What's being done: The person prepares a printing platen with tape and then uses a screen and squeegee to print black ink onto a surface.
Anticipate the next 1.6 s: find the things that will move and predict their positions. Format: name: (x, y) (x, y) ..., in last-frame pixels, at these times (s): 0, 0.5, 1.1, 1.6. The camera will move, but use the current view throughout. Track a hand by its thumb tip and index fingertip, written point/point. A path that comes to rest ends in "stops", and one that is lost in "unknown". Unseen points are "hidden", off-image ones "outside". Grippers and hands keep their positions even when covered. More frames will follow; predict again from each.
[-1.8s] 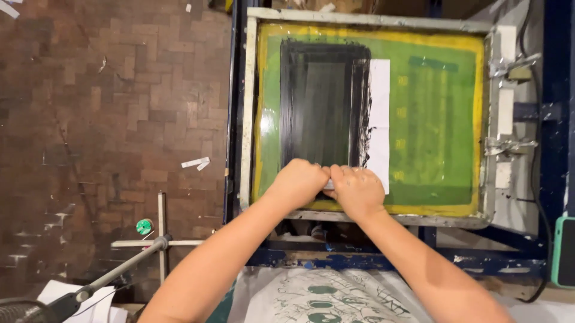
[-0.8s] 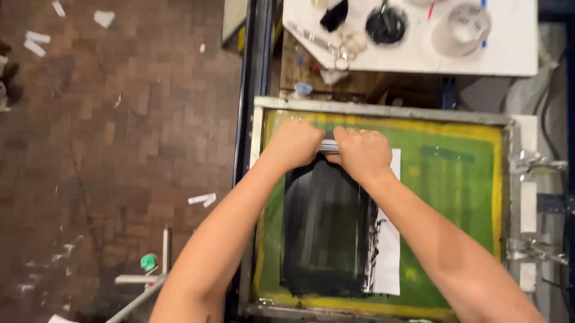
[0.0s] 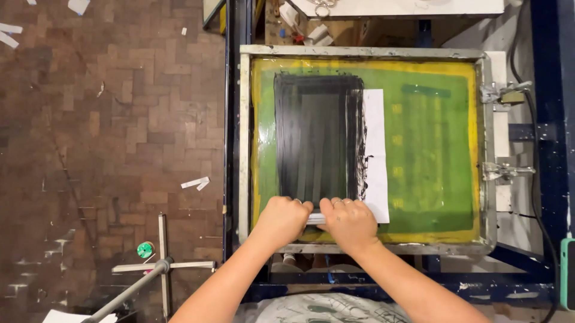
metal-handled squeegee: (315, 218) (320, 205) (313, 100) (320, 57)
left hand: (299, 219)/(300, 217) (305, 235)/(301, 212) (271, 270)/(274, 248) unknown
right hand: (319, 223)/(331, 214) (319, 221)/(334, 201) (322, 111)/(325, 95) (311, 72)/(344, 59)

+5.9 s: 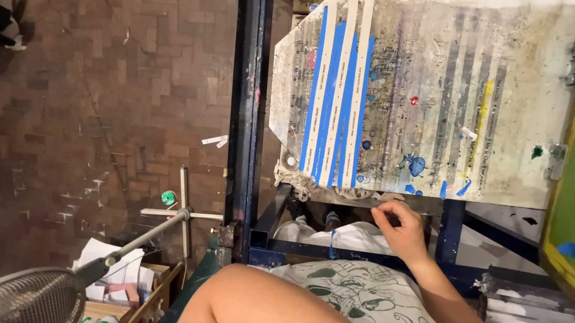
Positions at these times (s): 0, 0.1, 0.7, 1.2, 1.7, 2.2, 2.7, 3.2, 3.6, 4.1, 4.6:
cream printed ribbon: (321, 85) (321, 85) (316, 92) (329, 102) (306, 120) (298, 136) stops
right hand: (373, 210)/(376, 215) (373, 211)/(377, 217) (371, 201)/(372, 204) (345, 50)/(317, 63) (318, 147)/(312, 142) (307, 170)/(310, 161) (309, 168)/(312, 162) stops

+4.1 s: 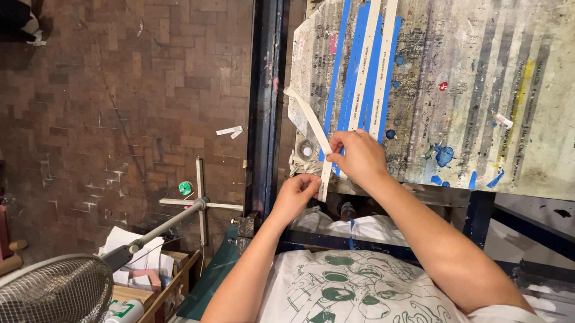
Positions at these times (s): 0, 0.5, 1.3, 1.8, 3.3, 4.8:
cream printed ribbon: (317, 131) (317, 130) (310, 93) (298, 71) (338, 79) (340, 71)
left hand: (318, 182)/(322, 184) (320, 182)/(324, 185) (301, 26)/(309, 42) (296, 75)/(296, 77) outside outside
right hand: (331, 159)/(334, 155) (332, 159)/(334, 155) (332, 155)/(336, 153) (333, 159)/(336, 155) (332, 160)/(344, 126) (333, 158)/(342, 114)

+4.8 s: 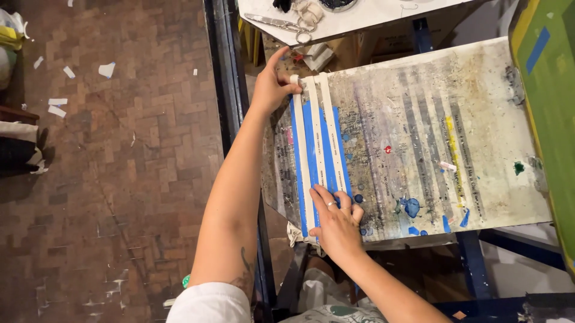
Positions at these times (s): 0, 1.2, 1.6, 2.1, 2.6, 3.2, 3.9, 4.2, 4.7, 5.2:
cream printed ribbon: (303, 153) (303, 158) (305, 168) (305, 176) (306, 174) (306, 174) (304, 164) (303, 159) (308, 168) (299, 166)
left hand: (301, 87)/(286, 47) (308, 133)/(295, 96) (308, 157)/(298, 99) (305, 164)/(300, 100) (304, 163)/(291, 113) (307, 163)/(300, 100) (307, 160)/(299, 133) (310, 165)/(302, 118) (304, 163)/(301, 86) (303, 235)/(308, 215)
right hand: (315, 231)/(312, 191) (317, 230)/(307, 188) (314, 233)/(307, 186) (311, 240)/(304, 172) (319, 252)/(310, 207) (318, 259)/(310, 217) (324, 264)/(309, 239) (328, 261)/(309, 239) (341, 254)/(314, 240) (351, 280)/(341, 267)

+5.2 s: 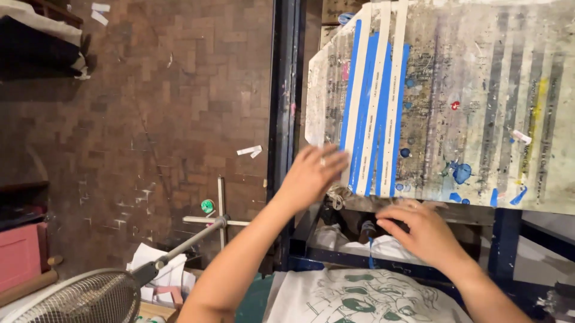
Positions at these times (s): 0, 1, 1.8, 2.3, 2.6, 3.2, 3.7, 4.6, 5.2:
cream printed ribbon: (374, 99) (384, 121) (381, 120) (368, 122) (370, 123) (370, 123) (370, 103) (374, 97) (376, 101)
left hand: (337, 175)/(348, 156) (367, 203)/(391, 195) (380, 223)/(404, 209) (351, 219)/(364, 199) (353, 223)/(363, 199) (353, 224)/(364, 200) (376, 164)/(371, 152) (390, 14)/outside (394, 15)/(383, 2)
right hand: (379, 225)/(370, 212) (392, 215)/(386, 212) (387, 167)/(378, 167) (360, 188)/(370, 179) (362, 189)/(372, 181) (363, 189)/(372, 183) (362, 186)/(370, 181) (362, 182)/(379, 139) (362, 186)/(368, 137)

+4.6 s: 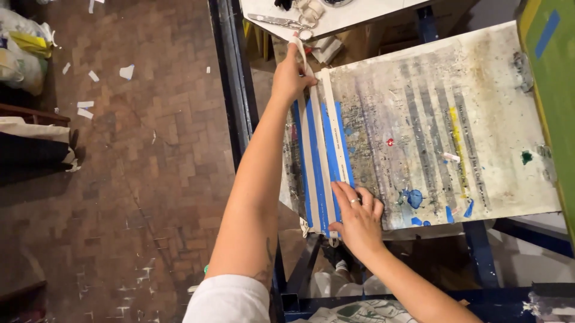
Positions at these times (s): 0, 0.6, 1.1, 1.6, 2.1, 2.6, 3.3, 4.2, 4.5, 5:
cream printed ribbon: (321, 148) (322, 152) (322, 151) (324, 156) stops
cream printed ribbon: (336, 139) (336, 139) (336, 139) (336, 139) (336, 139) (336, 139) (336, 139) (336, 139) (337, 157) (402, 155)
left hand: (314, 82)/(301, 47) (318, 82)/(306, 75) (321, 114)/(311, 93) (326, 145)/(311, 86) (325, 149)/(308, 108) (327, 149)/(312, 100) (319, 79)/(294, 55) (325, 123)/(300, 95) (334, 203)/(322, 184) (438, 240)/(461, 223)
right hand: (331, 225)/(333, 184) (332, 229)/(323, 185) (335, 228)/(322, 179) (336, 229)/(322, 178) (332, 235)/(323, 169) (339, 233)/(331, 211) (339, 262)/(332, 233) (360, 243)/(356, 238) (363, 240)/(358, 237) (434, 274)/(430, 271)

